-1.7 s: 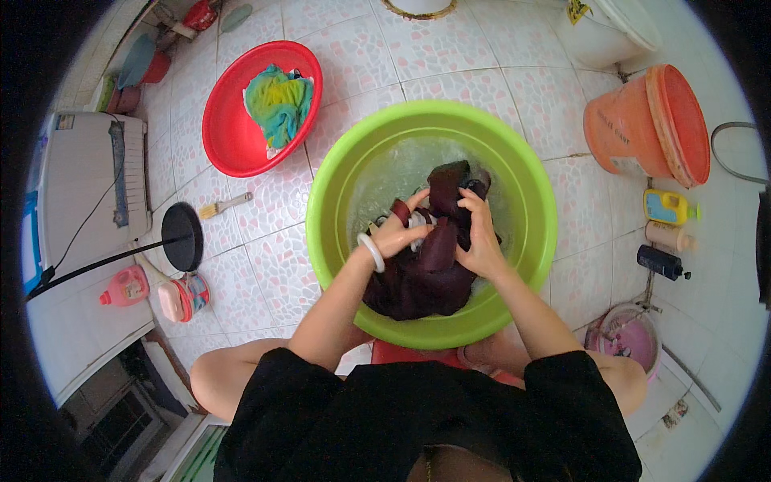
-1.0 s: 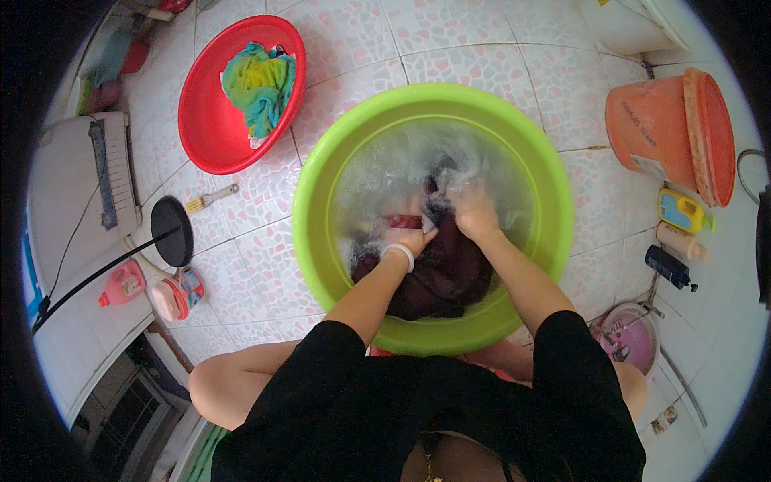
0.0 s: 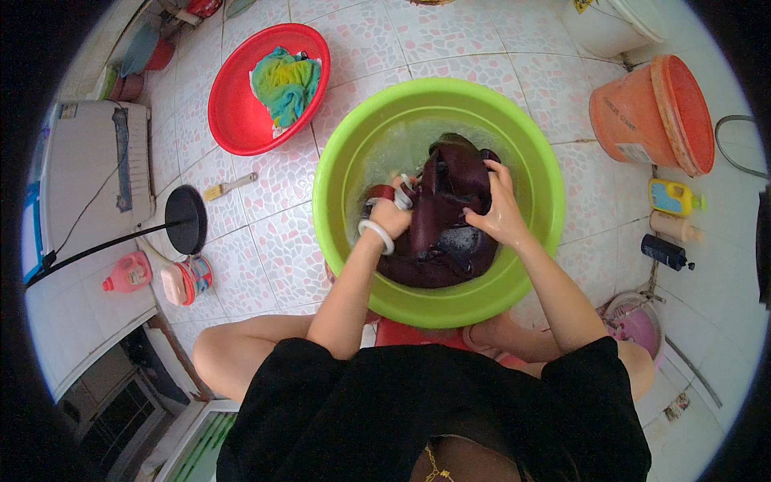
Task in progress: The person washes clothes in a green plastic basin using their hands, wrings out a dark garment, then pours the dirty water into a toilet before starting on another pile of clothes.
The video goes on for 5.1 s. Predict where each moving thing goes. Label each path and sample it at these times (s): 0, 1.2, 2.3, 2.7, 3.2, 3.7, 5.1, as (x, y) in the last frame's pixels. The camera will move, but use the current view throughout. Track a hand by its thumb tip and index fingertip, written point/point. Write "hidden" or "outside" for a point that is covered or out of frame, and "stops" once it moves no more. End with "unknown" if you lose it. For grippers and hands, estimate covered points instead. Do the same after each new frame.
dark maroon backpack: (441, 214) (444, 232) (451, 187) (450, 183) (443, 180) (447, 182) (456, 252)
left hand: (424, 207)/(414, 181) (433, 214)/(421, 206) (427, 260)/(424, 225) (426, 264)/(411, 253) (432, 243)/(417, 225) (409, 253)/(402, 213) (389, 236)/(375, 201)
right hand: (468, 210)/(477, 171) (444, 171)/(450, 156) (445, 248)/(448, 221) (456, 249)/(454, 225) (450, 243)/(451, 216) (455, 254)/(452, 230) (548, 246)/(543, 227)

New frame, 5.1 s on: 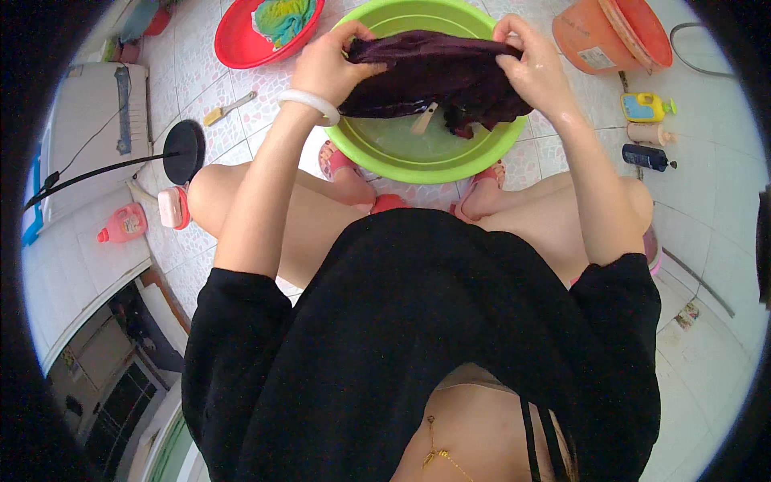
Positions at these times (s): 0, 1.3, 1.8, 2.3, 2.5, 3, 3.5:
dark maroon backpack: (434, 80) (418, 97) stops
left hand: (377, 61)/(367, 37) (392, 96)/(411, 62) (406, 118)/(408, 88) (382, 152)/(390, 136) (182, 424)/(205, 437) outside outside
right hand: (505, 56)/(496, 42) (477, 73)/(450, 52) (454, 107)/(445, 80) (485, 124)/(480, 109) (660, 290)/(658, 274) unknown

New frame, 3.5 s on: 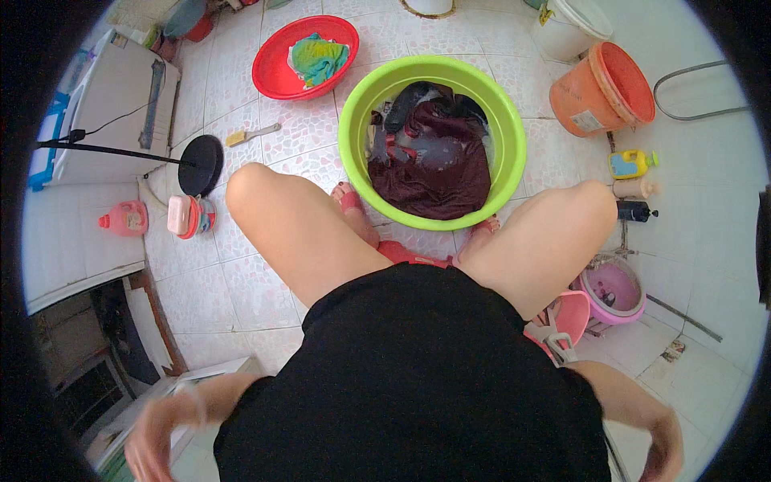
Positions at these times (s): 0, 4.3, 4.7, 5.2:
left hand: outside (303, 369)/(313, 353) (382, 206)/(393, 183) (411, 207)/(423, 165)
right hand: (663, 475)/(653, 475) (549, 357)/(545, 337) (509, 185)/(502, 165) (447, 212)/(452, 175)

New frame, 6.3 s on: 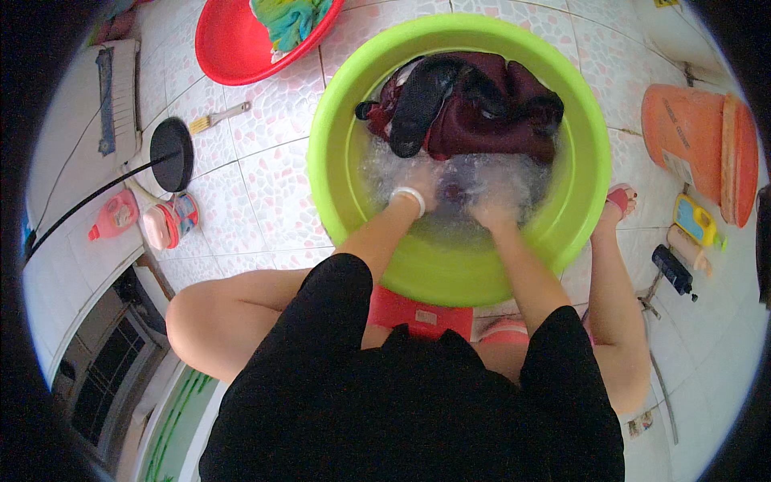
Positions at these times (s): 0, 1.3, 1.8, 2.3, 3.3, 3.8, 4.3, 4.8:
dark maroon backpack: (460, 127) (516, 239) (489, 254) (461, 173) (462, 154) (467, 144) (472, 145) (496, 144)
left hand: (430, 190)/(432, 161) (358, 274)/(392, 146) (358, 229)/(379, 123) (413, 146)/(402, 101) (451, 182)/(456, 138) (443, 163)/(449, 130) (455, 130)/(450, 120) (456, 89)/(447, 59)
right hand: (470, 207)/(483, 171) (692, 327)/(707, 300) (666, 315)/(659, 291) (498, 181)/(538, 154) (460, 184)/(483, 136) (465, 166)/(492, 125) (475, 139)/(487, 127) (558, 129)/(556, 111)

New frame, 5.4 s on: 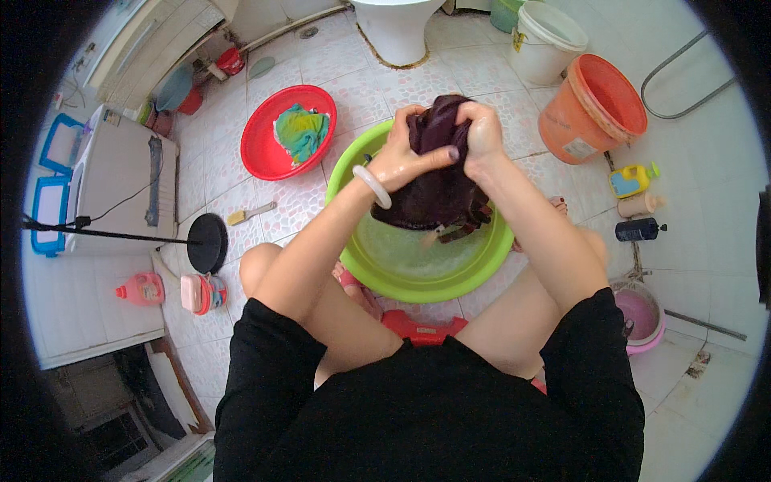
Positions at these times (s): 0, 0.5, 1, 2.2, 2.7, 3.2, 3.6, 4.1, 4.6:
dark maroon backpack: (436, 175) (432, 154) (413, 130) (427, 160) (413, 139) (416, 135) (419, 115) (430, 118) (424, 119)
left hand: (448, 152)/(420, 107) (445, 136)/(436, 116) (433, 89)/(433, 76) (430, 86)/(419, 94) (414, 80)/(408, 82) (427, 63)/(408, 59) (388, 157)/(364, 84) (438, 144)/(428, 104) (425, 122)/(412, 101)
right hand: (457, 115)/(449, 110) (447, 124)/(446, 74) (413, 158)/(417, 100) (415, 151)/(417, 131) (411, 153)/(440, 85) (403, 135)/(430, 91) (434, 103)/(433, 74) (434, 89)/(433, 80) (423, 71)/(436, 55)

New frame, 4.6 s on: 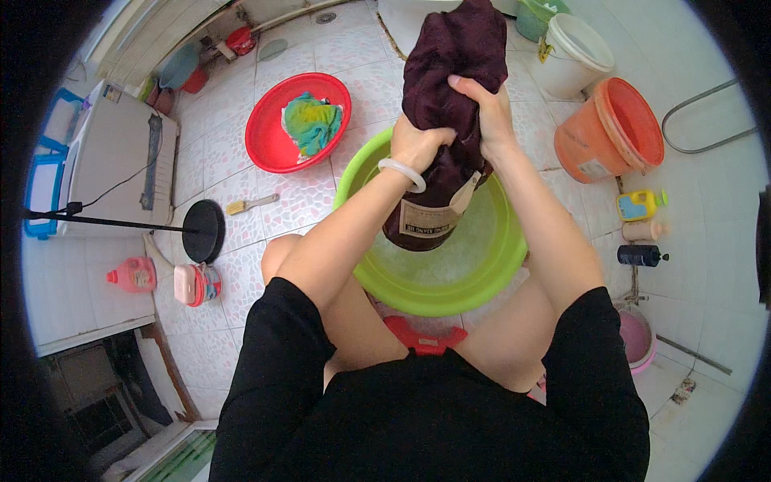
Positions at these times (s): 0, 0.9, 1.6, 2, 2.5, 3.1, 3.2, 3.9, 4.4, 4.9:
dark maroon backpack: (448, 130) (429, 130) (444, 130) (458, 123) (449, 134) (436, 128) (431, 123) (423, 100) (435, 106) (444, 102)
left hand: (447, 133)/(435, 107) (426, 110)/(425, 117) (436, 84)/(437, 86) (439, 152)/(416, 98) (460, 178)/(457, 143) (456, 168)/(458, 135) (455, 165)/(457, 132) (423, 91)/(428, 93) (436, 96)/(448, 102) (439, 70)/(452, 75)
right hand: (456, 80)/(468, 62) (448, 112)/(440, 106) (485, 93)/(449, 87) (516, 84)/(483, 73) (486, 88)/(462, 87) (466, 78)/(449, 80) (464, 76)/(454, 76) (433, 169)/(436, 116) (436, 170)/(434, 132) (448, 151)/(443, 119)

